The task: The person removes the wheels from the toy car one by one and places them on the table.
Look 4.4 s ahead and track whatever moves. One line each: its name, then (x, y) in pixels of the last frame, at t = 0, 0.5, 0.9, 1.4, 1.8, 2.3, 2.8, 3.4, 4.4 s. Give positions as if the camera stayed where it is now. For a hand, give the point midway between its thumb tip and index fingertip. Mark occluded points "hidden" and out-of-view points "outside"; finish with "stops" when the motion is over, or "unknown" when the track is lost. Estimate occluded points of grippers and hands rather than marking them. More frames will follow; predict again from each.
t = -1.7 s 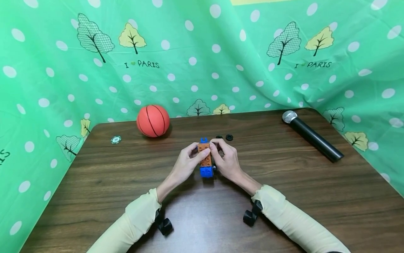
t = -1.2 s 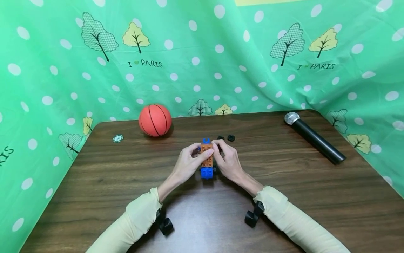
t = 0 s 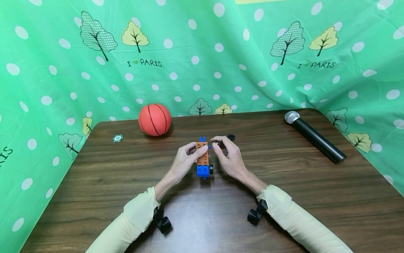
small black toy wheel: (215, 143) (216, 145) (217, 146) (224, 144) (233, 139) (238, 136) stops
right hand: (219, 143) (220, 144) (223, 147) (229, 144) (237, 139) (243, 136) (246, 135) stops

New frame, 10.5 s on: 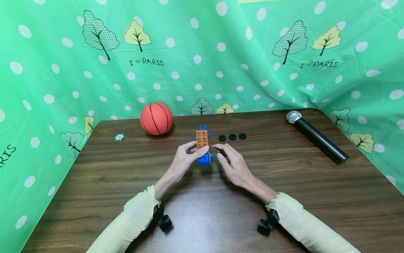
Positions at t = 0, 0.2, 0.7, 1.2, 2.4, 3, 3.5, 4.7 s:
small black toy wheel: (220, 151) (218, 151) (218, 153) (224, 150) (246, 137) (253, 134) stops
right hand: (221, 150) (221, 151) (223, 154) (228, 151) (251, 137) (258, 134) stops

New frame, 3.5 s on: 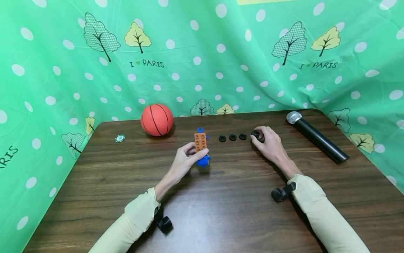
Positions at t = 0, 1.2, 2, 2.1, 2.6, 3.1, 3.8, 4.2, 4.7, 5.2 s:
blue and orange toy block car: (201, 148) (201, 149) (202, 149) (202, 149) (207, 154) (210, 164) (210, 166) (211, 164) (210, 165) (204, 158)
left hand: (211, 149) (211, 150) (212, 151) (212, 151) (217, 155) (217, 166) (208, 166) (201, 167) (200, 167) (196, 160)
right hand: (261, 133) (260, 136) (261, 134) (261, 133) (242, 141) (226, 159) (229, 166) (230, 165) (228, 165) (223, 159)

